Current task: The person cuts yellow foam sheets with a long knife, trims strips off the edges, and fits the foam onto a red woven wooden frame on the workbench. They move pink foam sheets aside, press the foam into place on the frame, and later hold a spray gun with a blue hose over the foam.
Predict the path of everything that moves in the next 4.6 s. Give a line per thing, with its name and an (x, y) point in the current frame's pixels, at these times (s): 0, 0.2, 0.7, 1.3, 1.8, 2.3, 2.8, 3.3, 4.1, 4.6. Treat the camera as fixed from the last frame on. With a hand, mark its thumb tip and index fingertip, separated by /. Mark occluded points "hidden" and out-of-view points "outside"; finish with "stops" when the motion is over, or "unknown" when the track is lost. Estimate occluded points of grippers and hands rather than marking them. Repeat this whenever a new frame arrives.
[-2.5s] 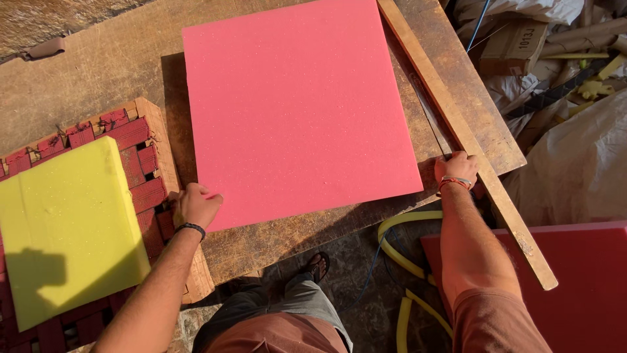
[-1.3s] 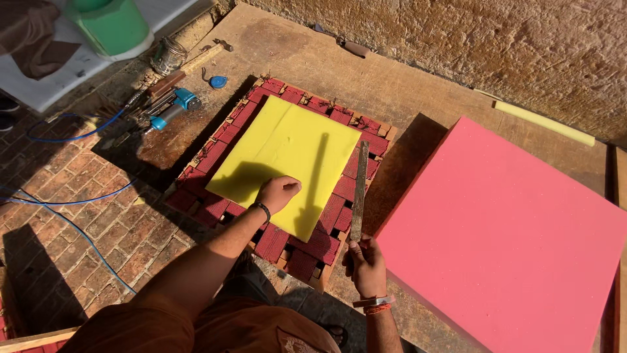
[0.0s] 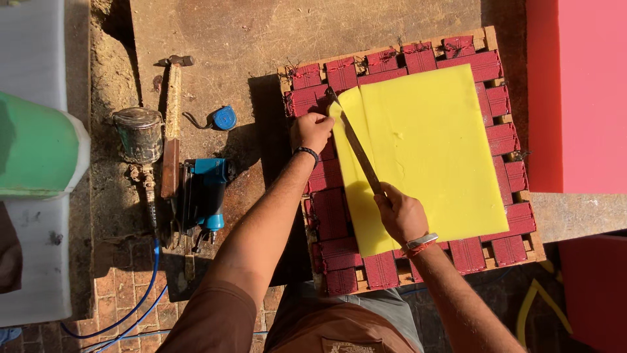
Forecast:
long metal knife blade: (358, 147) (343, 117) (360, 175) (376, 234) (377, 252) (507, 311) outside (487, 234) (393, 206) (421, 198)
thin yellow foam strip: hidden hidden (339, 140) (332, 154) (315, 134) (423, 36) (514, 262) (470, 252) stops
thin yellow foam strip: hidden hidden hidden hidden hidden hidden hidden hidden (394, 215) (418, 208)
left hand: (332, 118)/(329, 124) (332, 116)/(330, 122) (327, 120)/(325, 125) (305, 116)/(307, 121) (294, 113)/(298, 115) (493, 188)/(492, 189) (599, 340)/(583, 328) (436, 252)/(432, 250) (359, 228)/(354, 223) (362, 232)/(360, 234)
right hand: (372, 187)/(375, 176) (364, 172)/(366, 166) (372, 205)/(374, 196) (393, 270)/(394, 257) (387, 279)/(390, 268) outside outside (540, 292)/(533, 282) (434, 193)/(427, 185) (461, 187)/(452, 181)

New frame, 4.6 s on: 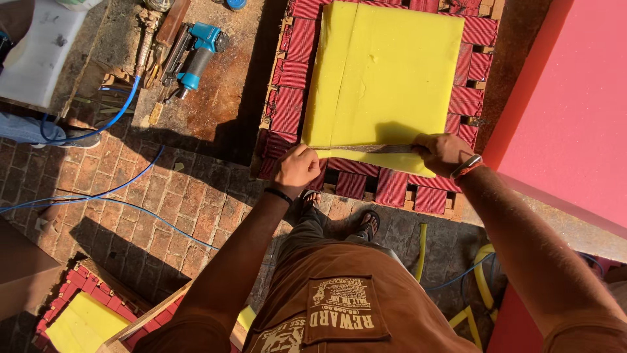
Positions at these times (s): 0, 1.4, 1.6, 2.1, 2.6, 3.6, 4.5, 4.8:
long metal knife blade: (377, 149) (466, 170) (453, 134) (478, 114) (588, 148) (402, 32) (432, 148) (374, 126)
wooden frame with red woven webbing: (380, 90) (380, 90) (380, 90) (380, 90) (380, 90) (320, 94) (330, 112) (329, 120)
yellow foam sheet: (383, 78) (383, 78) (383, 78) (383, 78) (383, 78) (319, 84) (333, 103) (332, 110)
thin yellow foam strip: (372, 159) (352, 154) (347, 149) (355, 158) (473, 326) (441, 271) stops
left hand: (314, 159)/(311, 159) (313, 167)/(309, 164) (310, 165)/(306, 164) (398, 220)/(395, 216) (467, 254)/(495, 227) (310, 223)/(327, 200) (236, 177)/(247, 170) (246, 157)/(244, 150)
right hand: (414, 149)/(411, 144) (518, 194)/(513, 189) (484, 184)/(480, 184) (495, 161)/(493, 158) (576, 218)/(571, 216) (434, 73)/(439, 63) (419, 198)/(418, 197) (397, 182)/(393, 177)

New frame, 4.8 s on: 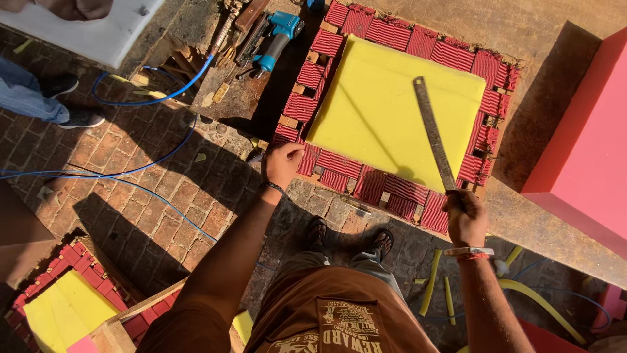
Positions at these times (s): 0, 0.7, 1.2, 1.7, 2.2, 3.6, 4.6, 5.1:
long metal knife blade: (435, 137) (364, 146) (363, 152) (380, 164) (444, 187) outside (500, 184) (436, 136)
wooden frame with red woven webbing: (394, 118) (394, 118) (394, 118) (394, 118) (394, 118) (394, 118) (390, 160) (387, 159)
yellow foam sheet: (396, 112) (396, 112) (396, 112) (396, 112) (396, 112) (396, 112) (387, 151) (381, 152)
thin yellow foam strip: hidden hidden (370, 167) (359, 169) (364, 163) (500, 302) (476, 285) (466, 277)
left hand: (304, 149)/(304, 142) (307, 145)/(306, 136) (316, 151)/(319, 138) (309, 154)/(304, 153) (325, 130)/(323, 127) outside/(524, 348) (390, 283)/(410, 262) (373, 285)/(397, 271)
right hand: (450, 193)/(446, 188) (397, 149)/(399, 152) (403, 157)/(406, 156) (416, 170)/(418, 166) (478, 193)/(476, 192) outside (488, 237)/(482, 229) (466, 178)/(468, 163)

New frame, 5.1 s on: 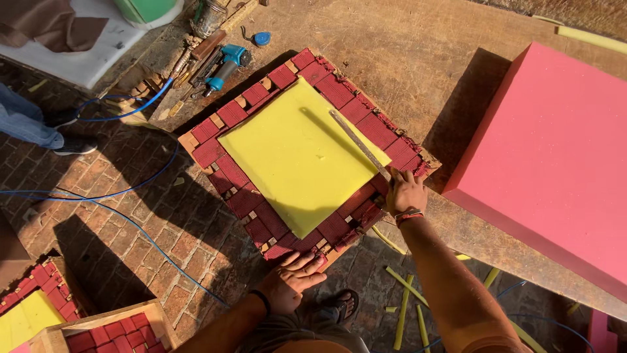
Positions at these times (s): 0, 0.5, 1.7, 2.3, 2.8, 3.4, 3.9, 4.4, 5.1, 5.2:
long metal knife blade: (361, 145) (376, 173) (312, 168) (319, 179) (374, 209) (358, 223) (425, 267) outside (491, 271) (477, 252)
wooden frame with red woven webbing: (308, 162) (325, 150) (334, 137) (334, 137) (334, 137) (334, 137) (334, 137) (334, 137) (342, 130) (346, 121)
yellow foam sheet: (305, 156) (324, 142) (338, 130) (338, 130) (338, 130) (338, 130) (338, 130) (338, 130) (345, 122) (349, 115)
thin yellow foam strip: hidden hidden hidden (300, 176) (307, 184) (304, 193) (350, 233) outside hidden hidden
left hand: (301, 289)/(324, 274) (233, 239)/(263, 238) (255, 152)/(255, 144) (269, 171)/(276, 151) (272, 173)/(274, 163) (281, 178)/(280, 176) (331, 243)/(334, 236) outside/(479, 313) (372, 241)/(385, 245) (392, 230)/(411, 225)
right hand: (390, 183)/(392, 170) (383, 217)/(386, 217) (343, 179)/(345, 178) (343, 186)/(347, 185) (392, 215)/(394, 213) (406, 255)/(404, 253) (408, 319)/(401, 320) outside (449, 316)/(450, 309) (442, 299)/(444, 292)

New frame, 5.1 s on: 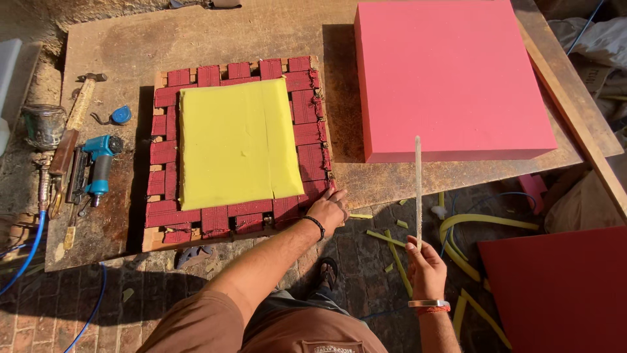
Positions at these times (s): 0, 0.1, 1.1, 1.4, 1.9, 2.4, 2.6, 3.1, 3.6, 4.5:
long metal knife blade: (418, 191) (401, 183) (175, 158) (151, 147) hidden hidden hidden hidden hidden hidden
wooden frame with red woven webbing: (240, 152) (238, 143) (248, 140) stops
large metal scissors: (59, 194) (59, 194) (59, 194) (59, 194) (59, 194) (63, 188) (65, 186) (85, 217) (141, 163) (177, 176)
left hand: (327, 225)/(338, 221) (335, 206)/(347, 193) (140, 211)/(131, 201) (131, 202)/(127, 192) (161, 185)/(161, 182) (117, 187)/(104, 177) (107, 198)/(87, 184) (113, 227)/(114, 232) (167, 185)/(185, 176) (175, 149)/(173, 152)
right hand: (411, 244)/(409, 238) (399, 235)/(398, 229) (197, 193)/(201, 181) (154, 195)/(167, 177) (181, 208)/(188, 204) (178, 209)/(183, 208) (165, 215)/(171, 214) (138, 231)/(144, 231) (153, 188)/(156, 207) (179, 196)/(191, 213)

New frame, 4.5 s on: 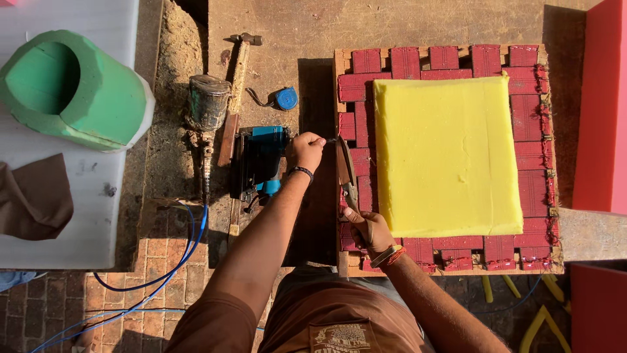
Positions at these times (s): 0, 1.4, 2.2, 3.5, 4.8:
thick pink foam block: (604, 108) (604, 108) (604, 108) (616, 113) (573, 86)
large metal scissors: (348, 184) (263, 61) stops
left hand: (324, 139)/(322, 142) (274, 194)/(275, 194) (406, 258)/(402, 257) (582, 177)/(559, 185) (504, 248)/(490, 244)
right hand: (348, 208)/(353, 226) (308, 172)/(305, 171) (481, 275)/(477, 274) outside unknown

